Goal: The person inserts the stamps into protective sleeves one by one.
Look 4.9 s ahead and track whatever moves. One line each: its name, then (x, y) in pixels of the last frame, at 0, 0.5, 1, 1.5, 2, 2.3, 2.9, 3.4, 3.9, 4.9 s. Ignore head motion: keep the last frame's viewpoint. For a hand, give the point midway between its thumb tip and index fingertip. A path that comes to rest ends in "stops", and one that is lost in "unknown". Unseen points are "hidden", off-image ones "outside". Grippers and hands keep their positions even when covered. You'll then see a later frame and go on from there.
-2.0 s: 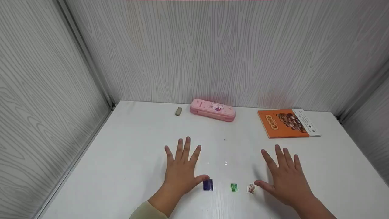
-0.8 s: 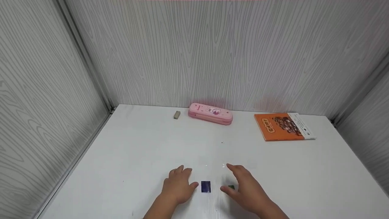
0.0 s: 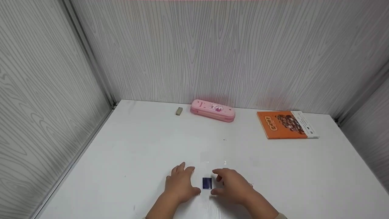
dark blue stamp: (207, 183) (207, 183) (207, 183) (207, 183) (208, 183) (207, 183) (208, 182) (210, 179) (217, 173) (220, 173)
right hand: (209, 179) (209, 181) (207, 181) (207, 182) (208, 183) (208, 183) (207, 182) (208, 177) (218, 172) (221, 172)

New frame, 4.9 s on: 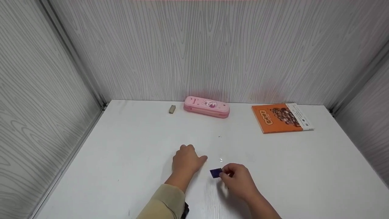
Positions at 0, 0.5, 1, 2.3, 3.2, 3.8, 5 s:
dark blue stamp: (216, 173) (216, 173) (218, 172) (224, 167) stops
clear plastic sleeve: (200, 155) (200, 155) (206, 164) (214, 168) stops
left hand: (196, 152) (195, 155) (201, 162) (210, 167) stops
right hand: (217, 171) (218, 172) (219, 170) (226, 165) stops

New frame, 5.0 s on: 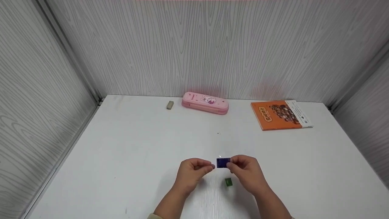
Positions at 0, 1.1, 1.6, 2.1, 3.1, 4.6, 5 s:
right hand: (224, 161) (223, 163) (221, 165) (223, 165) (222, 167) (220, 168) (219, 168)

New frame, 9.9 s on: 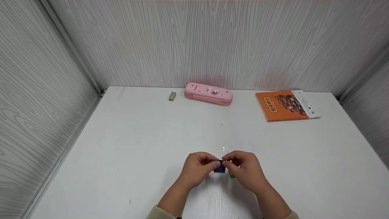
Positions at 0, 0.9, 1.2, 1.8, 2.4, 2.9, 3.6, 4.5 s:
dark blue stamp: (219, 167) (206, 156) (204, 154) (205, 154) (202, 152) stops
clear plastic sleeve: (219, 167) (206, 157) (204, 155) (205, 155) (202, 153) stops
left hand: (217, 159) (201, 150) (198, 149) (202, 147) (204, 159) (213, 164) (225, 172) (226, 172)
right hand: (220, 157) (232, 149) (234, 149) (237, 148) (229, 166) (230, 167) (232, 171) (232, 172)

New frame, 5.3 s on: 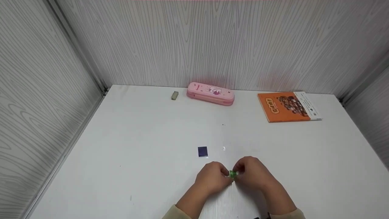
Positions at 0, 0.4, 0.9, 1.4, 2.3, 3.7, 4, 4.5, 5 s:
green stamp: (232, 174) (234, 173) (234, 169) (239, 155) (244, 152) stops
clear plastic sleeve: (227, 146) (227, 146) (227, 146) (227, 146) (229, 143) (235, 158) (233, 154) (230, 154) (228, 151)
left hand: (227, 174) (227, 171) (227, 167) (222, 148) (222, 144) (232, 154) (229, 150) (226, 151) (224, 151)
right hand: (233, 172) (232, 172) (230, 164) (239, 151) (244, 147) stops

